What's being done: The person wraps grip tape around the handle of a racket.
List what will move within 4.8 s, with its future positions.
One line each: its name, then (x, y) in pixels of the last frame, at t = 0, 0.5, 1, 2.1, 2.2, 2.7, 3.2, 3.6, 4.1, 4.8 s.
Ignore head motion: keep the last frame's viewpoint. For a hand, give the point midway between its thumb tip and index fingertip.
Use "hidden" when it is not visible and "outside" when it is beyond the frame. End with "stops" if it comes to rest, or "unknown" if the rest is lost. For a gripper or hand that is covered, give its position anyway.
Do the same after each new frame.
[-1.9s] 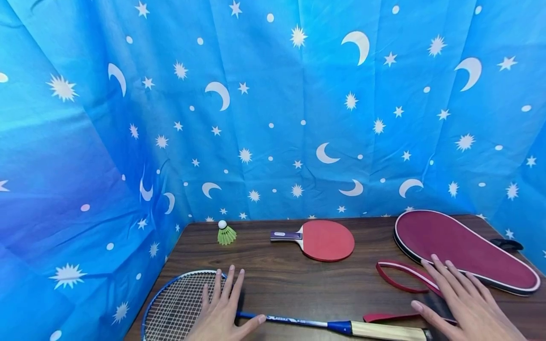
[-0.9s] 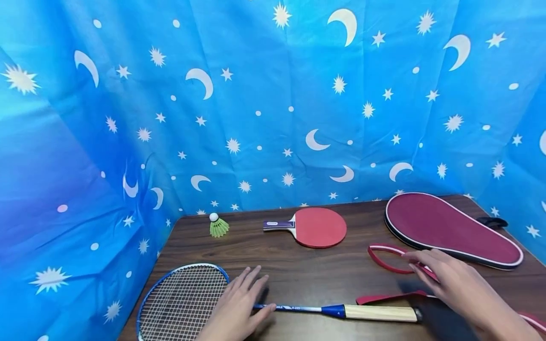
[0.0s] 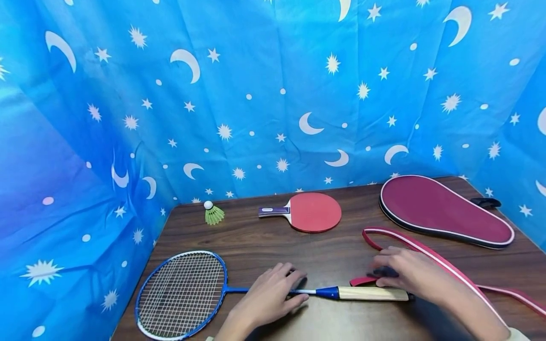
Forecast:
blue and white badminton racket: (245, 290) (253, 290) (254, 290) (253, 276) (253, 275) (246, 260) (242, 224) (233, 224) (237, 204) (242, 169)
red grip tape: (435, 257) (436, 259) (437, 261) (430, 263) (430, 262) (429, 262) (431, 263) (426, 262) (413, 258) (406, 255)
left hand: (311, 285) (322, 290) (319, 291) (318, 293) (320, 290) (323, 281) (317, 267) (314, 268) (312, 258) (300, 234)
right hand: (375, 277) (364, 282) (359, 287) (346, 292) (346, 291) (346, 288) (342, 280) (335, 275) (328, 261) (315, 250)

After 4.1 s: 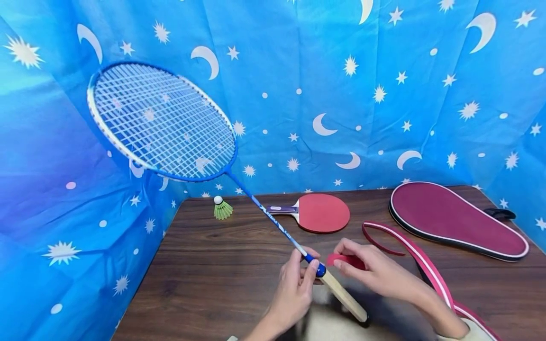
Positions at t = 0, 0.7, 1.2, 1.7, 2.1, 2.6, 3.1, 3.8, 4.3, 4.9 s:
blue and white badminton racket: (253, 199) (258, 165) (262, 163) (266, 158) (273, 150) (273, 145) (274, 151) (269, 152) (271, 152) (262, 160)
red grip tape: (426, 263) (418, 260) (414, 259) (409, 261) (408, 262) (410, 259) (414, 260) stops
left hand: (321, 258) (311, 233) (310, 235) (312, 226) (311, 226) (311, 223) (311, 227) (311, 227) (314, 229) (315, 231)
right hand: (338, 262) (325, 250) (321, 246) (315, 245) (315, 239) (321, 234) (327, 233) (328, 234) (327, 235) (319, 243)

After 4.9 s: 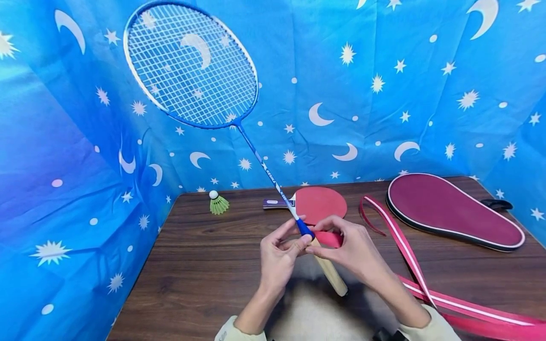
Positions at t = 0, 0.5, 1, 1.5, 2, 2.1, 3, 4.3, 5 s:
blue and white badminton racket: (256, 154) (252, 158) (233, 195) (241, 179) (245, 168) (247, 166) (260, 149) (249, 154) (257, 131)
left hand: (311, 227) (311, 228) (311, 233) (309, 233) (303, 226) (303, 227) (303, 222) (293, 219) (299, 217)

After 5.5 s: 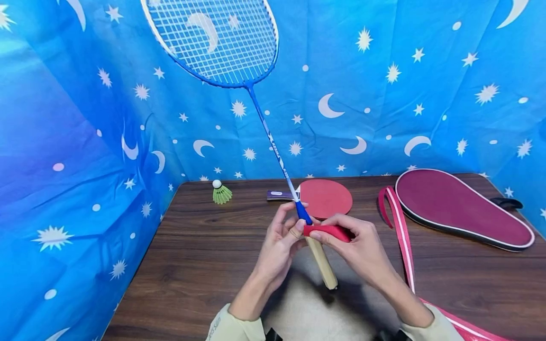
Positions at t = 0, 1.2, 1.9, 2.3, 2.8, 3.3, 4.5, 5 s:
blue and white badminton racket: (264, 123) (282, 124) (314, 110) (294, 112) (303, 117) (292, 121) (286, 120) (256, 142)
left hand: (308, 212) (309, 213) (311, 218) (309, 218) (308, 219) (316, 221) stops
right hand: (320, 232) (322, 225) (325, 224) (323, 224) (320, 220) (325, 216) (322, 226) (325, 227)

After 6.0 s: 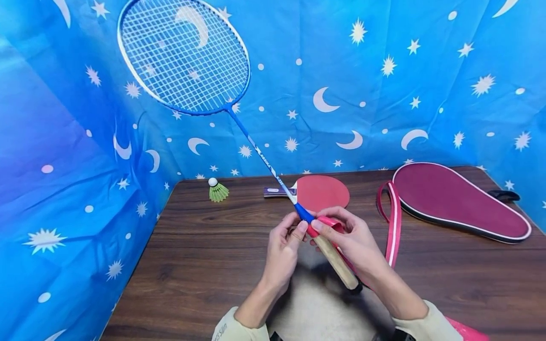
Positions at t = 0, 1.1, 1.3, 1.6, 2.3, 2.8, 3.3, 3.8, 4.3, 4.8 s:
blue and white badminton racket: (252, 142) (258, 123) (256, 121) (248, 125) (233, 144) (252, 138) (241, 142) (250, 134) (251, 136) (247, 148)
red grip tape: (394, 242) (384, 242) (383, 241) (384, 239) (390, 240) (390, 240) (387, 240) (388, 235) stops

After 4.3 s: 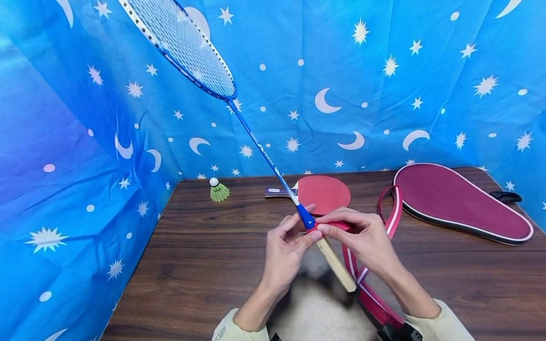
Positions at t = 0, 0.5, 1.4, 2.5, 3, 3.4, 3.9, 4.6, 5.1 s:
blue and white badminton racket: (253, 136) (249, 148) (269, 131) (259, 134) (276, 127) (276, 124) (267, 125) (271, 111) (277, 103)
red grip tape: (390, 233) (388, 235) (388, 238) (388, 239) (358, 278) (357, 279) (352, 279) (350, 282) (355, 285)
left hand: (321, 219) (317, 219) (314, 217) (312, 215) (318, 217) (314, 216) (310, 213) stops
right hand: (326, 223) (324, 222) (322, 226) (320, 228) (323, 228) (322, 229) (321, 231) (317, 231) (316, 232)

